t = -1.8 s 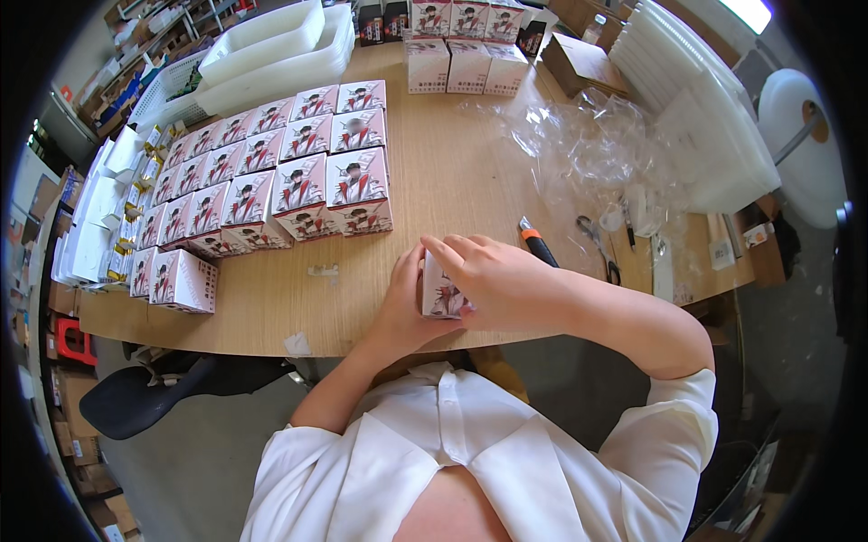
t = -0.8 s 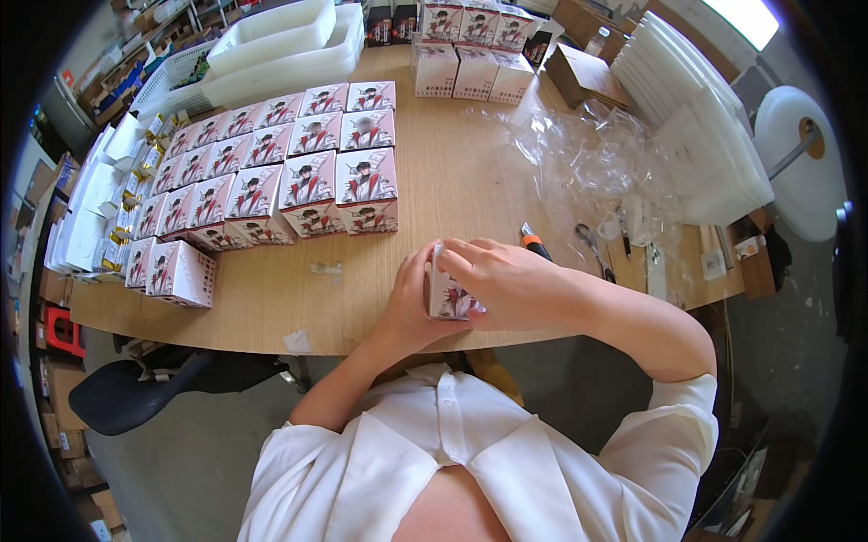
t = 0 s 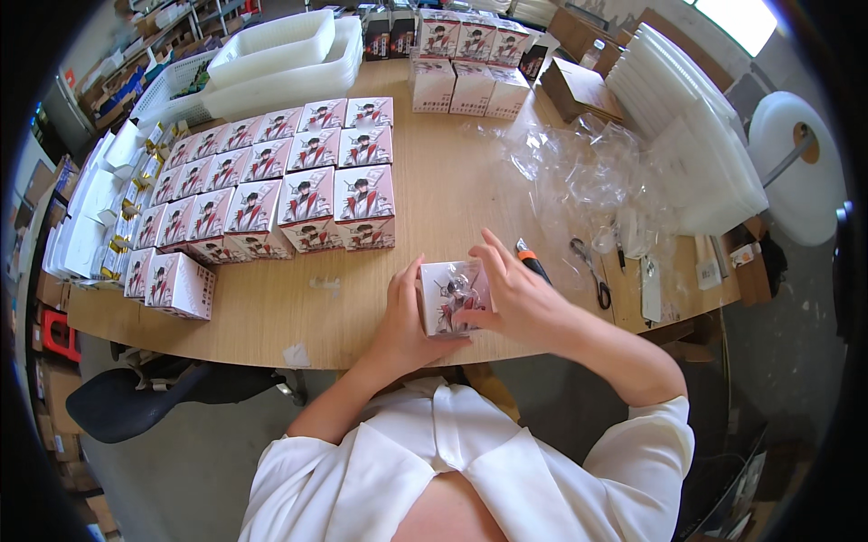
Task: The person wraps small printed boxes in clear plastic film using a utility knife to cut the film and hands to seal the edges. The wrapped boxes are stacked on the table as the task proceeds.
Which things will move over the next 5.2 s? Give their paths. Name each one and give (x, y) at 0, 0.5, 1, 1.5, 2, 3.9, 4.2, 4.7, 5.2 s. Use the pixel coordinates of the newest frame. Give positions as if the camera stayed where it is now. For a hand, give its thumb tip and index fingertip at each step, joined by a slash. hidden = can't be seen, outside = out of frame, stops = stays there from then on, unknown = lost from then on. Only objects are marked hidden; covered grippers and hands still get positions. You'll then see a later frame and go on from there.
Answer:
pink and white printed box: (453, 298) (463, 305) (453, 296) (418, 298) (373, 264) (262, 284) (248, 299) (237, 284) (211, 280)
clear plastic film: (464, 289) (477, 293) (493, 285) (481, 285) (474, 296) (556, 236) (520, 241) (510, 244) (488, 225)
left hand: (464, 338)/(421, 262) (466, 343)/(433, 274) (427, 324)/(403, 240) (408, 337)/(397, 253) (335, 311)/(322, 261) (296, 305)/(230, 275) (261, 325)/(211, 277) (259, 312)/(224, 286) (241, 288)/(179, 294)
right hand: (464, 301)/(474, 247) (489, 279)/(472, 268) (504, 275)/(491, 274) (513, 275)/(513, 270) (503, 314)/(512, 326) (566, 270)/(575, 244) (538, 259)/(540, 232) (521, 258)/(521, 230) (492, 267)/(498, 236)

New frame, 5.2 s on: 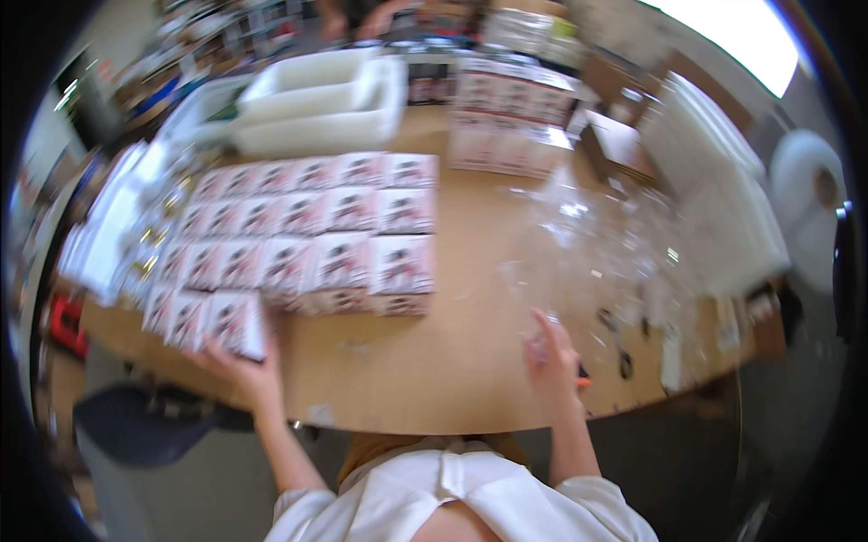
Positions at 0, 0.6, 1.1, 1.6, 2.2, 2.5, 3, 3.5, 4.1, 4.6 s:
pink and white printed box: (476, 87) (476, 87) (476, 87) (489, 81) (506, 99) (501, 339) (465, 379) (441, 373) (447, 376) (450, 378)
orange and black utility knife: (579, 373) (579, 373) (579, 373) (579, 373) (579, 373) (574, 362) (565, 346) (573, 362) (469, 404) (459, 405)
clear plastic film: (526, 301) (711, 219) hidden hidden hidden hidden hidden hidden hidden hidden
left hand: (269, 335)/(205, 333) (263, 332)/(216, 330) (386, 338)/(381, 324) (380, 352)/(387, 342) (377, 341)/(381, 331) (422, 368)/(407, 339) (431, 387)/(440, 341) (409, 347)/(412, 324) (425, 395)/(419, 339) (427, 396)/(422, 341)
right hand: (525, 342)/(535, 314) (717, 233)/(737, 214) (587, 155)/(604, 109) (465, 90)/(489, 69) (506, 120)/(546, 94) (506, 377)/(559, 313) (567, 371)/(581, 342) (585, 376)/(586, 346) (503, 413)/(477, 396) (496, 412)/(461, 403)

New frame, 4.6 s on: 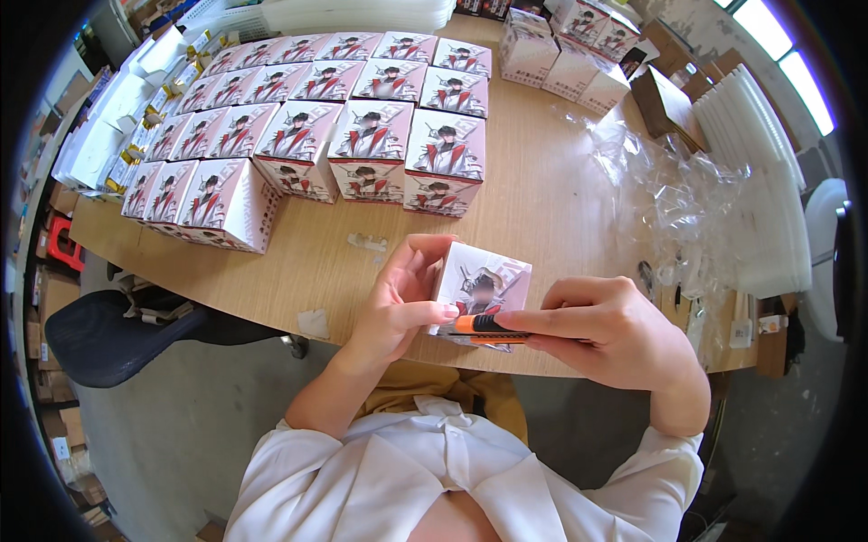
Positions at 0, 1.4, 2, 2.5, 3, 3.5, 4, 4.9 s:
pink and white printed box: (480, 294) (479, 296) (470, 295) (458, 305) (449, 295) (454, 298) (439, 300) (470, 280)
orange and black utility knife: (496, 327) (613, 295) stops
clear plastic film: hidden hidden hidden hidden (504, 253) (497, 284) (466, 333) (544, 281)
left hand: (452, 312)/(452, 241) (471, 327)/(465, 241) (484, 357)/(401, 247) (478, 345)/(426, 269) (445, 349)/(407, 261) (465, 347)/(414, 234) (439, 342)/(419, 249) (419, 314)/(411, 291)
right hand: (542, 343)/(506, 323) (479, 336)/(507, 248) (481, 290)/(512, 267) (480, 308)/(482, 295) (550, 261)/(558, 265) (508, 308)/(510, 262) (496, 361)/(498, 354) (480, 334)/(498, 337)

